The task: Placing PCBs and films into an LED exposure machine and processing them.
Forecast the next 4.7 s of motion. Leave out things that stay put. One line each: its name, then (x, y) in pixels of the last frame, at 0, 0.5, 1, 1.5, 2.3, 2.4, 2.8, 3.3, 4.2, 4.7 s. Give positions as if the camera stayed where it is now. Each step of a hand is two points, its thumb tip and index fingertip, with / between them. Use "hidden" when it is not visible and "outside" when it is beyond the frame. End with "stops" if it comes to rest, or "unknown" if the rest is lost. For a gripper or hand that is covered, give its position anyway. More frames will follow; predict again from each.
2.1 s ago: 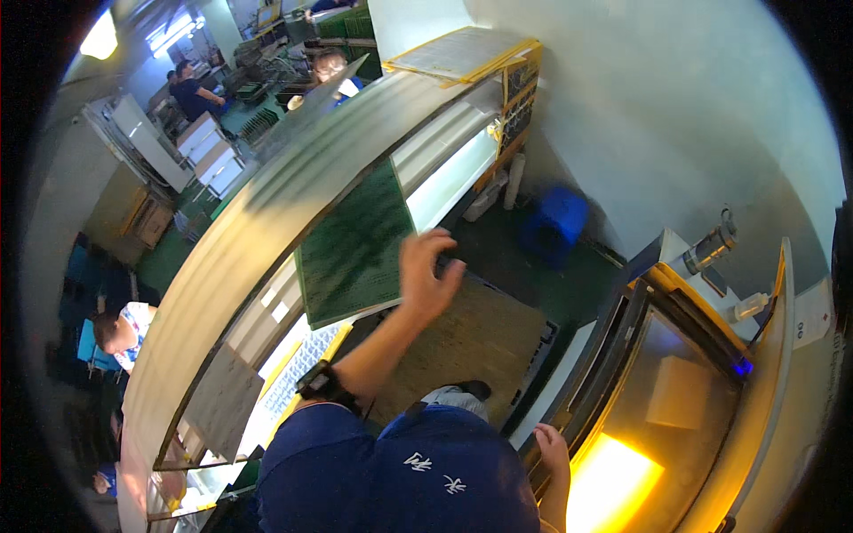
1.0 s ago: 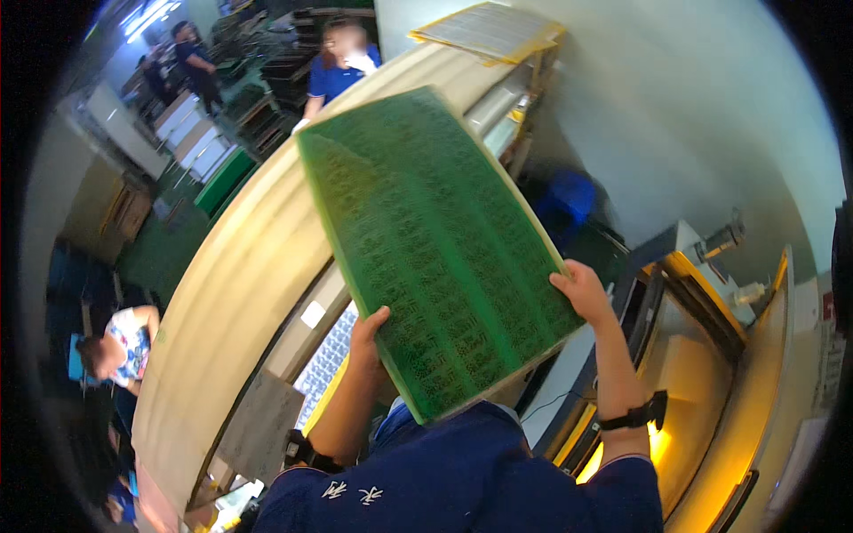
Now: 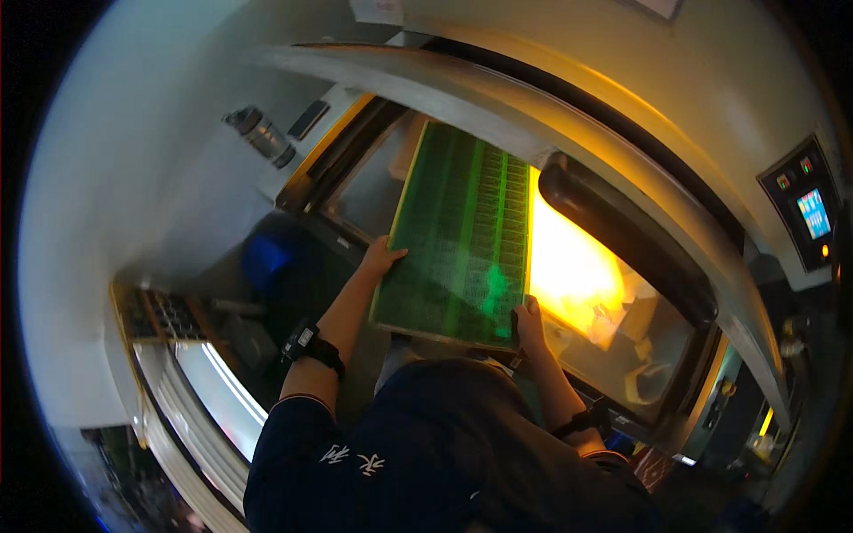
green PCB panel: (456, 237) (470, 210) (506, 240) (531, 267) (529, 491) (508, 510) outside outside outside outside
clear plastic film sheet: hidden hidden (439, 283) (461, 254) (478, 345) (474, 361) (484, 483) outside outside outside
left hand: (405, 249)/(397, 242) (400, 185)/(414, 190) (429, 232)/(443, 249) (445, 244)/(451, 249) (474, 305)/(495, 301) (473, 321)/(495, 318) (466, 456)/(499, 457) unknown
right hand: (514, 302)/(516, 297) (518, 266)/(514, 264) (533, 307)/(530, 304) (535, 341)/(538, 326) outside outside outside unknown

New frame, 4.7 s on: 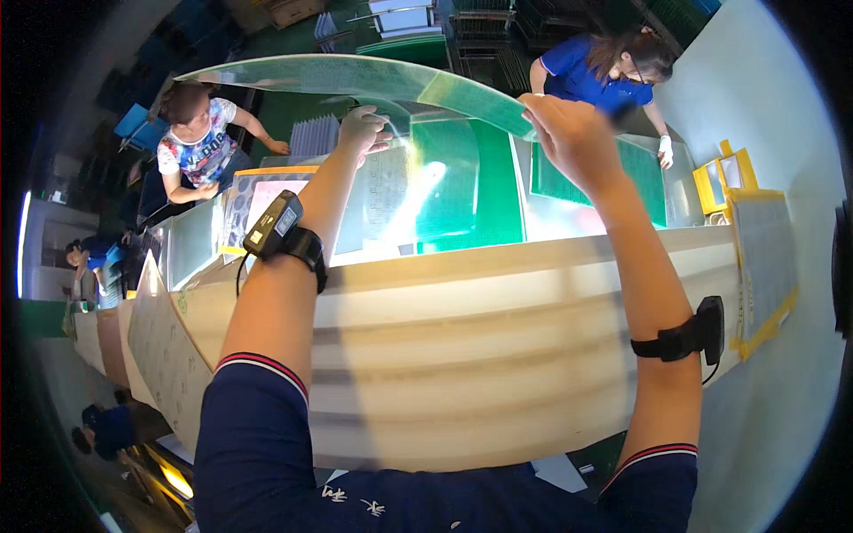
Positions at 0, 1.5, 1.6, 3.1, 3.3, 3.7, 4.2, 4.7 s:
green PCB panel: (386, 80) (435, 109) (442, 113) (398, 190) stops
clear plastic film sheet: (407, 173) (458, 208) (463, 209) hidden hidden hidden hidden hidden
grey printed board: (165, 353) (165, 353) (165, 353) (165, 353) (165, 353) (165, 353) (176, 362) (204, 379)
left hand: (381, 122)/(374, 110) (429, 237)/(448, 214) (446, 240)/(463, 216) (497, 256)/(499, 257) (411, 245)/(411, 245) (422, 227)/(424, 223) (179, 428)/(166, 443) (239, 445)/(241, 435)
right hand: (530, 116)/(527, 104) (535, 114)/(521, 104) (535, 118)/(523, 108) (539, 218)/(530, 208) (452, 217)/(451, 216) (527, 232)/(544, 222) (470, 195)/(487, 187) (441, 414)/(423, 398)

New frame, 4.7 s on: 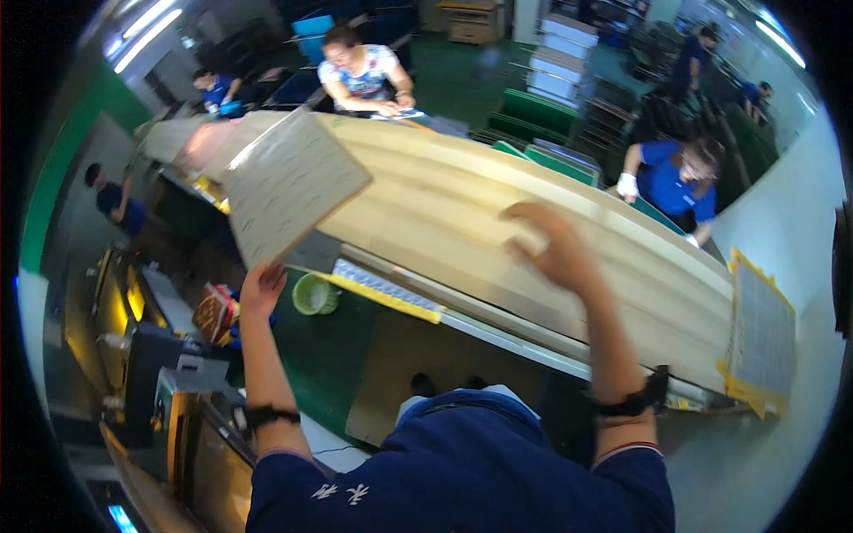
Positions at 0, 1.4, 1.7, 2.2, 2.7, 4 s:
grey printed board: (291, 187) (288, 531) (296, 530) outside stops
exposure frame lid with black handle: (140, 486) (140, 486) outside outside outside outside
yellow squeegee with blue edge: hidden (331, 513) (331, 513) (331, 513) (331, 513) (323, 450)
left hand: (262, 263)/(269, 260) outside unknown
right hand: (513, 246)/(512, 219) (294, 507)/(292, 514) (293, 517)/(291, 522) (253, 447)/(263, 448) (284, 520)/(279, 526) (313, 447)/(313, 454)

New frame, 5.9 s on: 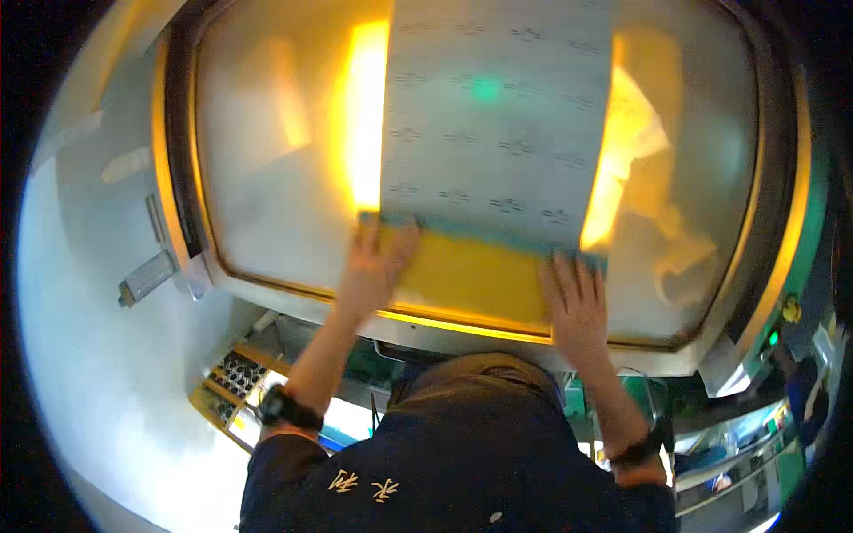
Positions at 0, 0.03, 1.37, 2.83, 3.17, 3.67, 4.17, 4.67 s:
exposure frame lid with black handle: (473, 160) (473, 160) (473, 160) (368, 195) (352, 200) (335, 138) (361, 60) (357, 66)
yellow squeegee with blue edge: (477, 273) (475, 245) (489, 316) (417, 309) stops
left hand: (394, 263)/(417, 231) (394, 228)/(418, 191) (403, 352)/(415, 330) (419, 295)/(410, 276) (390, 335)/(385, 312) (409, 337)/(413, 334) (369, 323)/(372, 309) (361, 213)/(381, 181)
right hand: (555, 301)/(545, 268) (564, 265)/(553, 230) (729, 327)/(761, 331) (534, 376)/(565, 356) (547, 305)/(559, 287) (562, 219)/(574, 196) (572, 111)/(596, 98) (441, 379)/(446, 373)

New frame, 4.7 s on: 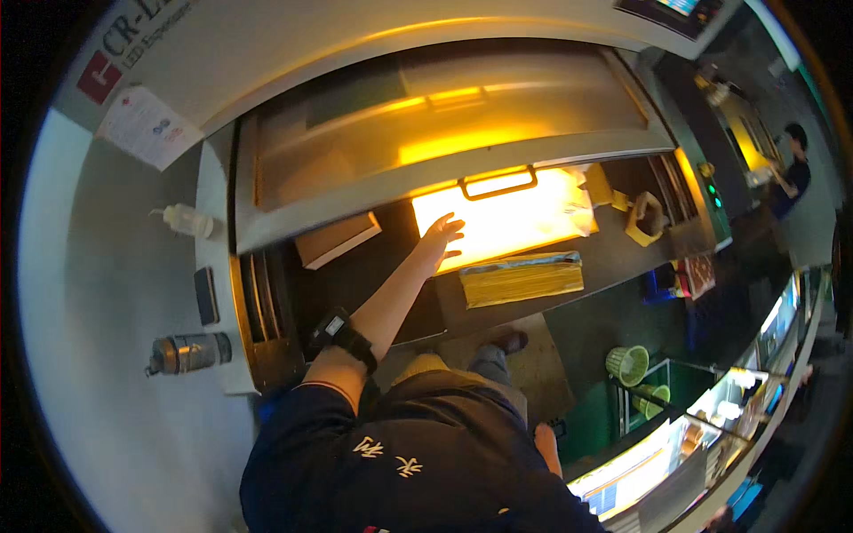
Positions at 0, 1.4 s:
left hand: (458, 224)/(455, 217) (553, 260)/(596, 219)
right hand: (534, 426)/(535, 422) (519, 410)/(520, 400)

